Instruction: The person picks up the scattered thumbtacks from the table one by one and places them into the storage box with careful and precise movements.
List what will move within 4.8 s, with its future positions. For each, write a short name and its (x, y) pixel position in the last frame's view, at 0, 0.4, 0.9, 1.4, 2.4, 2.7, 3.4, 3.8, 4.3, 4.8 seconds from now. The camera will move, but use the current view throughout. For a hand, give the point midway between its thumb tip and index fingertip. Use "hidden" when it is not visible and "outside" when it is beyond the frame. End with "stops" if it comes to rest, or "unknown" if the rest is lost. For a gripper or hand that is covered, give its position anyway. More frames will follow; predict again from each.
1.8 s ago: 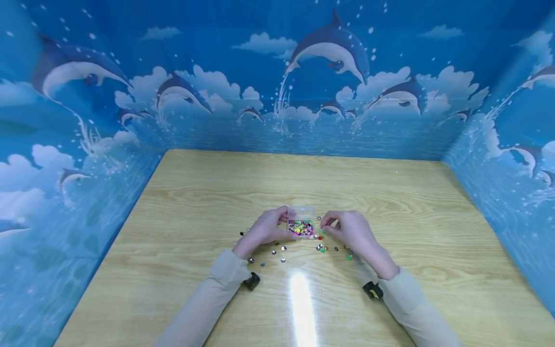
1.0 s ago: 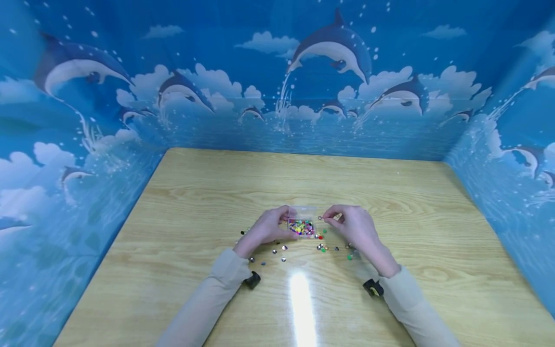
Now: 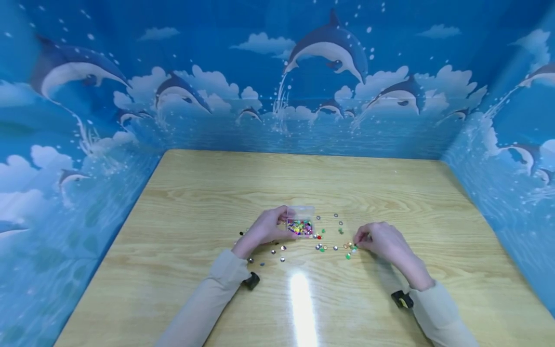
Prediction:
silver thumbtack: (356, 245) (349, 231) (319, 226) (307, 223) hidden hidden hidden hidden hidden hidden
green thumbtack: hidden hidden hidden hidden (354, 249) (354, 246) (344, 234) (330, 229) (311, 225) (303, 223)
right hand: (356, 244) (349, 234) (322, 230) (309, 226) (346, 233) (354, 248) (345, 237) (333, 231) (311, 230) (304, 227)

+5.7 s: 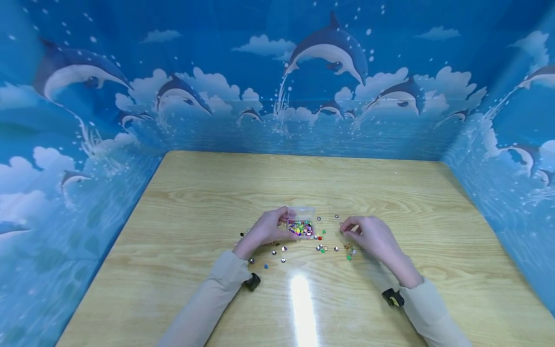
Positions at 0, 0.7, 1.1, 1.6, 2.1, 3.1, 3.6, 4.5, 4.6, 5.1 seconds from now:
gold thumbtack: (350, 247) (349, 244) (340, 231) (311, 220) (299, 218) hidden hidden hidden hidden hidden
silver thumbtack: (354, 252) (354, 252) (354, 252) (354, 252) (354, 252) (354, 252) (352, 251) (325, 229) (321, 227) (314, 227)
right hand: (343, 233) (349, 243) (341, 232) (312, 223) (300, 222) (344, 235) (352, 251) (326, 231) (322, 231) (315, 229)

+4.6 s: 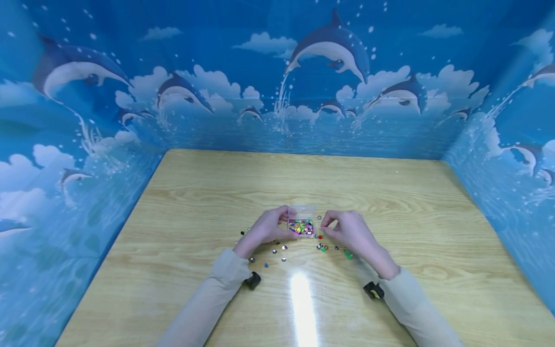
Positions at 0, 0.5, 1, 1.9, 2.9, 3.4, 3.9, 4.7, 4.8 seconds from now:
copper-colored thumbtack: (346, 246) (346, 246) (346, 246) (341, 232) (308, 216) hidden hidden hidden hidden
right hand: (322, 230) (316, 228) (340, 234) (340, 233) (310, 220) (312, 221) (333, 228) (350, 255) (350, 255)

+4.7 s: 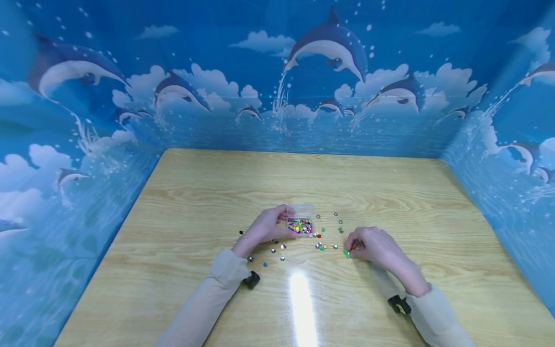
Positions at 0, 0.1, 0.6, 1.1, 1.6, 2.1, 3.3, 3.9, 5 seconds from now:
small colored thumbtack: (349, 252) (348, 252) (347, 249) (341, 236) (315, 228) (301, 220) hidden hidden hidden
green thumbtack: (348, 255) (348, 255) (348, 255) (348, 255) (348, 255) (348, 255) (348, 255) (345, 253) (315, 229)
right hand: (349, 254) (349, 254) (347, 251) (343, 236) (316, 230) (302, 223) (342, 249) (345, 254) (315, 229)

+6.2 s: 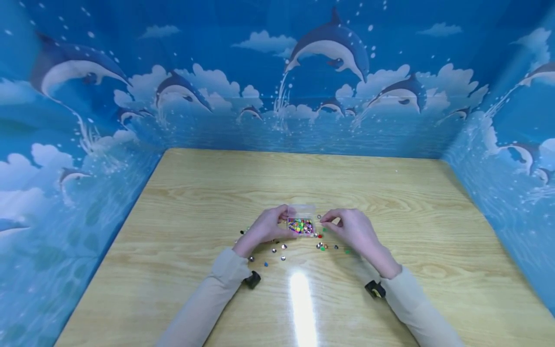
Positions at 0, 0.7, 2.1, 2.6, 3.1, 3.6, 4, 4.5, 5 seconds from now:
green thumbtack: (348, 251) (345, 249) (310, 222) hidden hidden hidden hidden hidden hidden
dark green thumbtack: (341, 230) (341, 230) (341, 230) (341, 230) (341, 230) (339, 228) (322, 219) (305, 220) hidden
right hand: (322, 224) (344, 252) (311, 225) (330, 216) (341, 230) (339, 228) (323, 221) (306, 219) (311, 217)

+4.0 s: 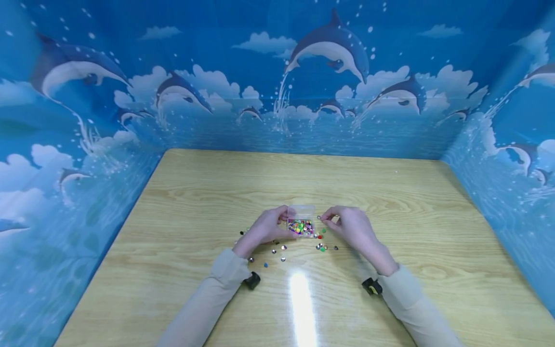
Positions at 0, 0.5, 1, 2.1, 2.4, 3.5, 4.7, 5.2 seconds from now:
dark green thumbtack: (322, 220) (305, 220) hidden hidden hidden hidden hidden hidden
silver thumbtack: hidden hidden hidden (338, 225) (333, 224) (307, 220) hidden hidden
right hand: (323, 222) (306, 220) (311, 217) (339, 228) (333, 226) (309, 222) (340, 221) (337, 220)

